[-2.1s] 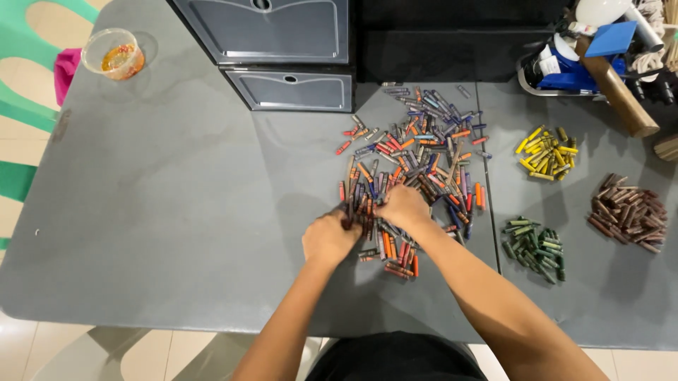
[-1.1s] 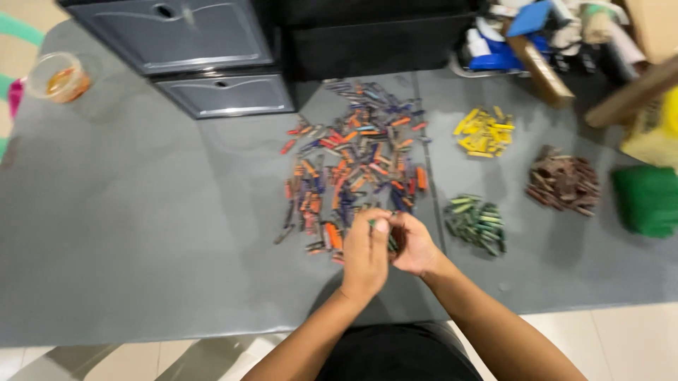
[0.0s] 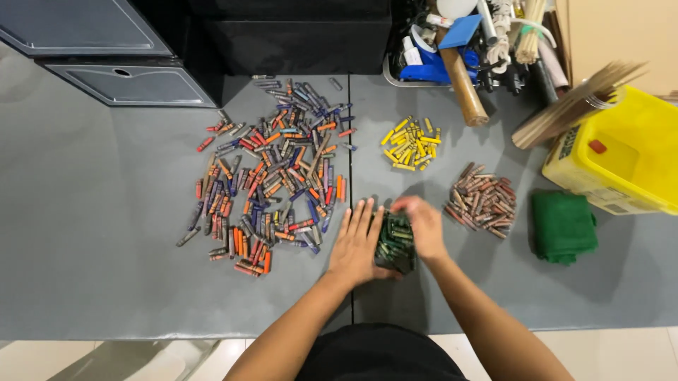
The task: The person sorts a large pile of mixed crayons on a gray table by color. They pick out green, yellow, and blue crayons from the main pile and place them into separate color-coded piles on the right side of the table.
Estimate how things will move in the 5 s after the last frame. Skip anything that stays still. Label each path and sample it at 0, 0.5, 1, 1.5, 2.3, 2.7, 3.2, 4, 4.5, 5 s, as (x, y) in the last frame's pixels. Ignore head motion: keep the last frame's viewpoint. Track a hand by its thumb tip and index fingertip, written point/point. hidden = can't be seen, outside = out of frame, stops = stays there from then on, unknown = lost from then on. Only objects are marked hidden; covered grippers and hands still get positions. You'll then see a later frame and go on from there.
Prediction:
pile of green crayons: (395, 241) (387, 245) (394, 238) (386, 231) (381, 239) stops
left hand: (397, 279)/(378, 205) (399, 276)/(380, 203) (399, 276)/(380, 203) (388, 247)/(373, 205) (277, 189)/(273, 173) (290, 156)/(280, 128) (238, 165)/(233, 151) (236, 247)/(233, 231) (252, 292)/(243, 269) (214, 286)/(213, 270)
right hand: (418, 203)/(399, 208) (390, 224)/(386, 212) (415, 206)/(397, 204) (394, 201)/(389, 192) (333, 164)/(326, 152) (315, 136)/(312, 135) (282, 137)/(292, 131) (348, 206)/(344, 205) (298, 253)/(297, 246) (281, 223)/(288, 212)

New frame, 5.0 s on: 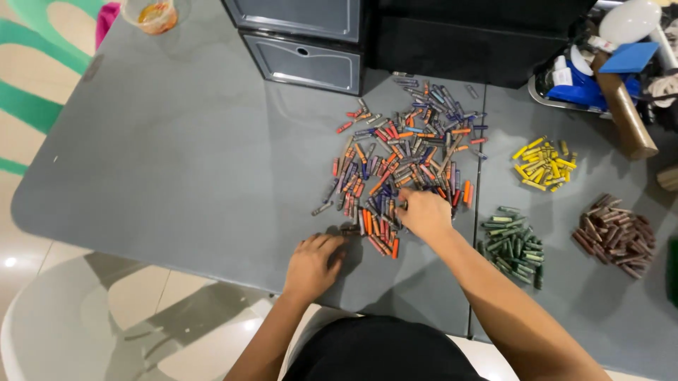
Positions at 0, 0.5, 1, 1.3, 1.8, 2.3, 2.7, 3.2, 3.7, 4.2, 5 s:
yellow crayon: hidden hidden hidden hidden hidden (479, 195) (537, 169) hidden hidden hidden hidden
left hand: (342, 256)/(342, 241) (376, 228)/(380, 217) (491, 207)/(480, 193) (435, 216)/(430, 205) (392, 231)/(385, 211) (465, 199)/(466, 180) (529, 186)/(536, 161) (468, 197)/(478, 174) (408, 201)/(409, 178) (361, 233)/(347, 192) (394, 253)/(368, 182)
right hand: (397, 211)/(404, 201) (392, 209)/(400, 207) (488, 185)/(490, 188) (449, 195)/(451, 191) (400, 227)/(409, 225) (476, 200)/(482, 199) (540, 165)/(548, 165) (503, 185)/(505, 185) (467, 192)/(466, 187) (441, 205)/(453, 195) (433, 209)/(451, 200)

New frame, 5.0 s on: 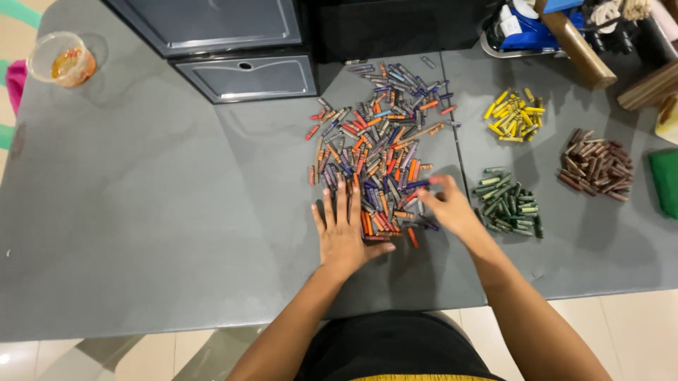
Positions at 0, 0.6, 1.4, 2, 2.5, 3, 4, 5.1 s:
pile of mixed crayons: (381, 150) (393, 152) (393, 152) (392, 145) (381, 144) (382, 141) (380, 134) (380, 134)
left hand: (392, 251)/(349, 186) (505, 250)/(507, 212) (510, 231)/(489, 183) (427, 222)/(425, 203) (399, 222)/(404, 196) (361, 230)/(327, 167) (319, 183)/(313, 168) (335, 165)/(320, 154)
right hand: (418, 197)/(434, 184) (543, 199)/(533, 183) (532, 184)/(526, 172) (428, 220)/(427, 193) (400, 210)/(406, 184) (370, 203)/(401, 160) (375, 185)/(375, 178) (353, 165)/(346, 151)

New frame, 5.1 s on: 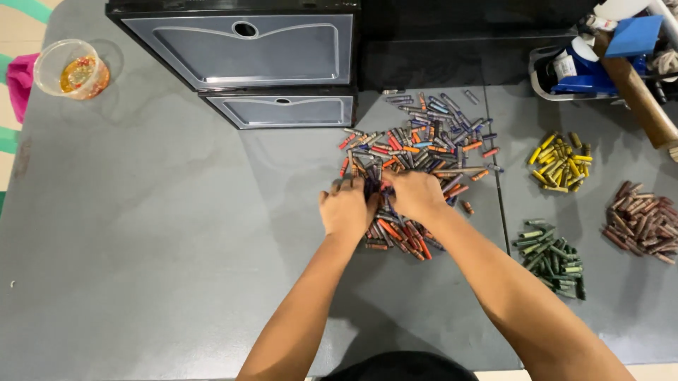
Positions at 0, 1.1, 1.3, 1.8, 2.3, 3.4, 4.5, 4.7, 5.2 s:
bunch of dark blue crayons: hidden (455, 215) (460, 230) (444, 264) (442, 221) (427, 215) (449, 259) (449, 268) (445, 278)
left hand: (374, 197)/(357, 184) (407, 204)/(410, 210) (409, 211)/(411, 213) (458, 269)/(441, 251) (345, 215)/(343, 208) (356, 212)/(352, 203) (362, 222)/(410, 210) (371, 223)/(416, 208) (401, 245)/(422, 241)
right hand: (392, 197)/(384, 181) (456, 204)/(445, 211) (464, 212)/(455, 222) (445, 232)/(426, 231) (437, 195)/(426, 201) (408, 199)/(406, 204) (468, 226)/(425, 215) (469, 232)/(427, 221) (453, 243)/(431, 250)

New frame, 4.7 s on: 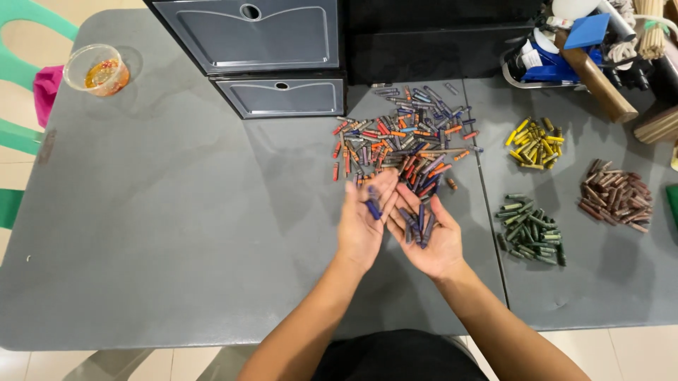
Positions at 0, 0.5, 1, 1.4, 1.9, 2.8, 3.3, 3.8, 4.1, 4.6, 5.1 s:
bunch of dark blue crayons: (418, 225) (420, 243) (464, 248) (470, 259) (456, 242) (439, 244) (433, 246) stops
blue crayon: hidden hidden hidden hidden hidden hidden hidden hidden (428, 178) (446, 187) (447, 208)
left hand: (348, 183)/(387, 172) (373, 201)/(393, 200) (434, 238)/(447, 215) (431, 213)/(439, 200) (423, 228)/(434, 207) (412, 246)/(419, 230) (417, 250)/(425, 233) (406, 237)/(409, 222) (401, 207)/(400, 198) (387, 223)/(388, 210) (396, 247)/(397, 235)
right hand: (436, 195)/(400, 188) (427, 214)/(408, 221) (465, 224)/(452, 228) (463, 235)/(459, 240) (444, 239)/(446, 235) (454, 225)/(444, 216) (445, 243)/(434, 230) (443, 214)/(436, 205) (443, 183)/(438, 176) (451, 195)/(451, 187) (456, 215)/(448, 209)

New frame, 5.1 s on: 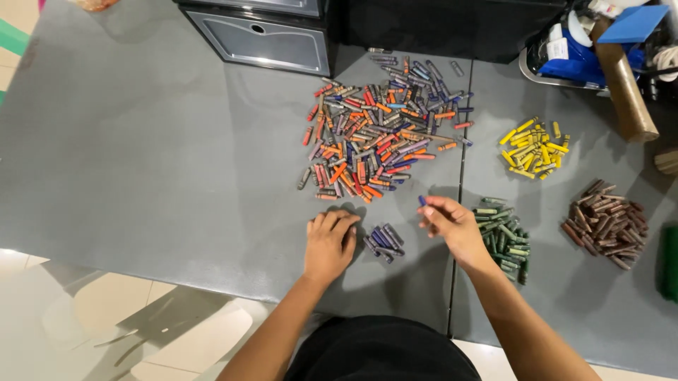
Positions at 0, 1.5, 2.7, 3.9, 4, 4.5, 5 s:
blue crayon: hidden hidden (436, 162) (407, 248) (397, 259) stops
left hand: (353, 231)/(357, 219) (374, 220)/(380, 205) (399, 181)/(398, 177) (388, 285)/(385, 218) (392, 288)/(384, 218) (394, 289)/(378, 216) (392, 273)/(380, 221)
right hand: (429, 211)/(423, 203) (416, 175)/(408, 162) (435, 169)/(433, 152) (414, 256)/(404, 244) (406, 264)/(394, 252) (405, 266)/(401, 250) (408, 276)/(409, 252)

